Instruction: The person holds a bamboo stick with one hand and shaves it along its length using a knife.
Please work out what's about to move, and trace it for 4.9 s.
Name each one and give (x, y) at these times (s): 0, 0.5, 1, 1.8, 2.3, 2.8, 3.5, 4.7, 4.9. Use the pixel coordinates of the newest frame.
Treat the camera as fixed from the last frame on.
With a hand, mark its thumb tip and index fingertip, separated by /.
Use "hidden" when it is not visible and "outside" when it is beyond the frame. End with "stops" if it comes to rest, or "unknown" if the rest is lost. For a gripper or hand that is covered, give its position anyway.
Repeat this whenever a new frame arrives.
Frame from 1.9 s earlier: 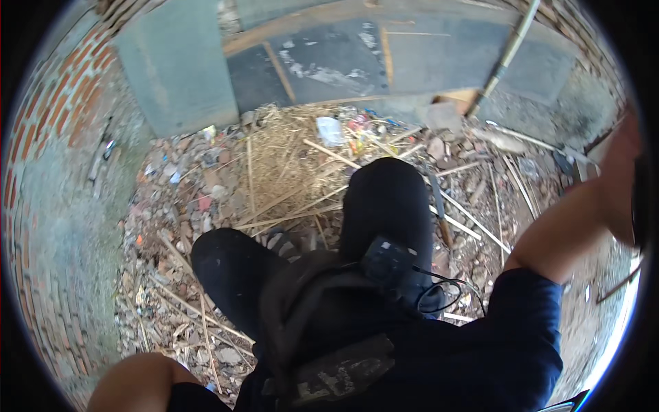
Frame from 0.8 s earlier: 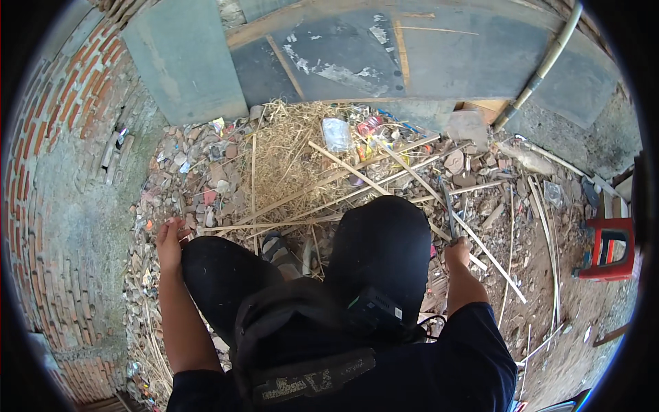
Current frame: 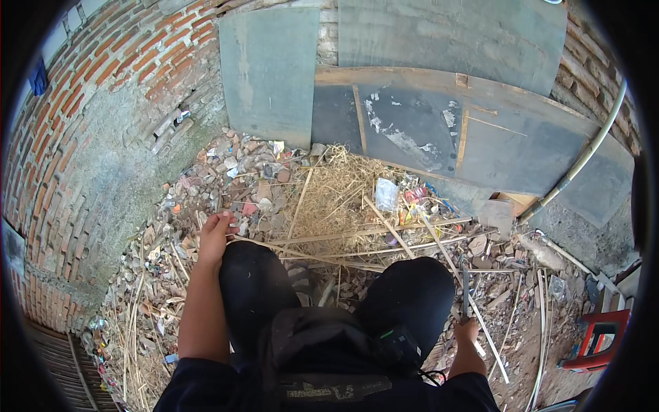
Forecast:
long knife with wooden handle: (465, 296) (503, 296) (505, 266) (381, 137) (281, 179) (280, 202) (277, 201) (289, 183) (277, 216)
flat pale bamboo stick: (410, 253) (454, 274) (459, 255) (314, 193) (281, 234) (274, 233) (268, 242) stops
left hand: (226, 213)/(230, 217) (234, 220)/(237, 222) (223, 217)/(228, 217) (235, 219)/(226, 203) (229, 298)/(222, 307) (225, 302)/(222, 313) (224, 301)/(220, 311) stops
right hand: (460, 323)/(467, 322) (494, 325)/(497, 326) (506, 296)/(506, 302) (429, 193)/(437, 172) (329, 201)/(328, 181) (327, 205)/(326, 196) (325, 213)/(324, 205) (334, 197)/(333, 193) (324, 215)/(321, 210)

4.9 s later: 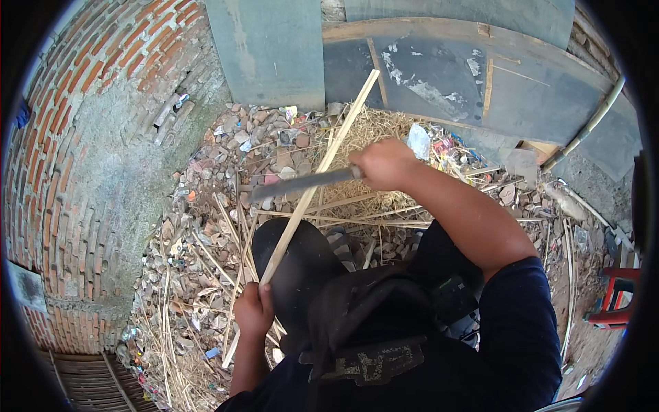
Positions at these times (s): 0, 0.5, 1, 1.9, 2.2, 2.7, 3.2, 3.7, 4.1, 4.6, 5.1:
long knife with wooden handle: (312, 181) (321, 156) (333, 134) (328, 156) (320, 180) (327, 144) (342, 155) (341, 139) (315, 167) (324, 139) (327, 133)
right hand: (371, 173)/(366, 168) (377, 160)/(375, 155) (390, 148)/(387, 141) (387, 156)/(382, 151) (376, 173)/(370, 171) (388, 158)/(384, 148) (399, 153)/(399, 146) (396, 154)/(395, 148) (383, 167)/(382, 160) (379, 156)/(379, 152) (381, 155)/(377, 148)

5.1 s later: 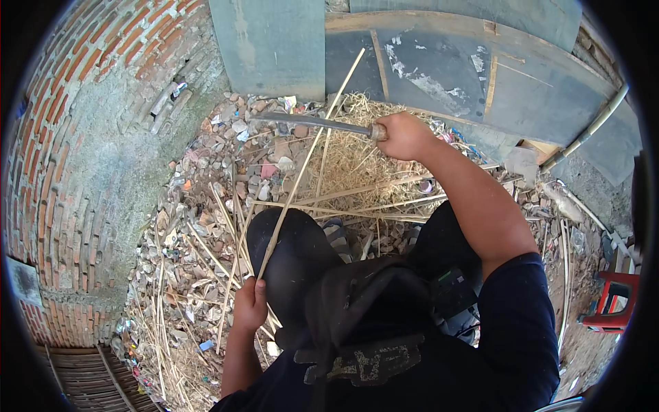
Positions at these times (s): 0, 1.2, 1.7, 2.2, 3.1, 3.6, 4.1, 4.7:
long knife with wooden handle: (323, 123) (295, 190) (298, 188) (309, 173) (315, 143) (305, 161) (303, 154) (320, 136)
right hand: (379, 145)/(374, 138) (356, 169)/(359, 168) (364, 170)/(364, 168) (368, 163)/(370, 160) (382, 137)/(364, 115) (367, 163)/(365, 153) (366, 161)/(364, 154) (375, 150)/(374, 145)

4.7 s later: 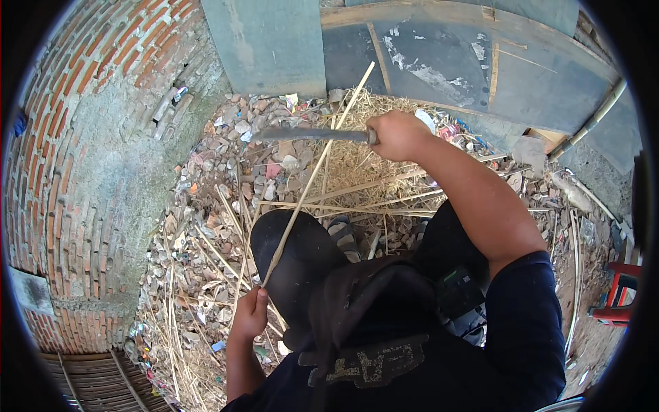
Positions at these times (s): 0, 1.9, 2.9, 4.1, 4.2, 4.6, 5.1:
long knife with wooden handle: (321, 134) (315, 158) (310, 163) (311, 146) (313, 141) (313, 156) (303, 173)
right hand: (378, 145)/(377, 141) (381, 153)/(376, 144) (373, 160)/(372, 152) (376, 153)/(375, 146) (379, 149)/(377, 142) (377, 158)/(374, 150) (369, 165)/(367, 157)

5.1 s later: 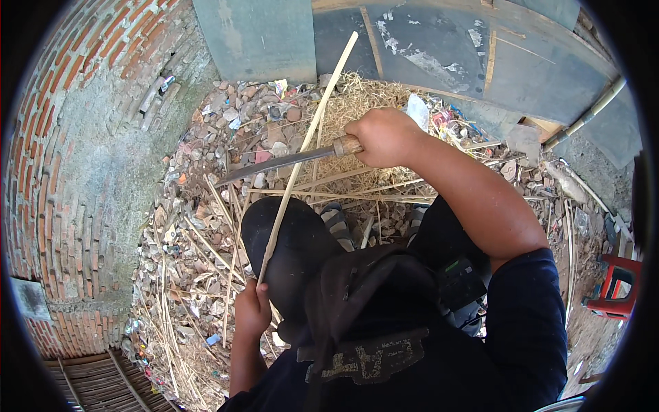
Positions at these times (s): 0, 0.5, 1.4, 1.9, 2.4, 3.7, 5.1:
long knife with wooden handle: (295, 159) (299, 150) (300, 138) (294, 158) (299, 144) (296, 161) (332, 94)
right hand: (364, 150)/(362, 142) (369, 147)/(365, 140) (369, 139)/(368, 131) (366, 150)/(361, 141) (370, 143)/(368, 134) (368, 147)/(363, 138) (375, 119)/(373, 112)

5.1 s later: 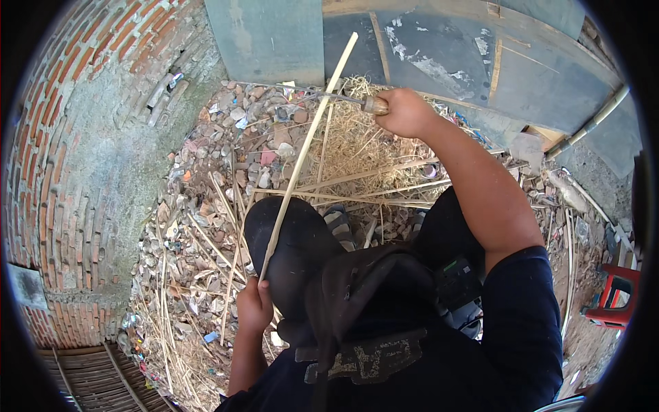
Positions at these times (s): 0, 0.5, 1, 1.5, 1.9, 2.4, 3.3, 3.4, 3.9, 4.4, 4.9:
long knife with wooden handle: (338, 97) (303, 152) (305, 139) (312, 118) (306, 138) (300, 139) (296, 147) (308, 141) (298, 159) (299, 148) (306, 124)
right hand: (379, 122)/(378, 115) (372, 142)/(369, 135) (372, 144)/(372, 135) (382, 126)/(382, 118) (377, 141)/(373, 132) (372, 140)/(371, 131) (370, 145)/(369, 134) (376, 141)/(375, 132) (368, 151)/(366, 144) (370, 147)/(366, 137) (370, 136)/(367, 131)

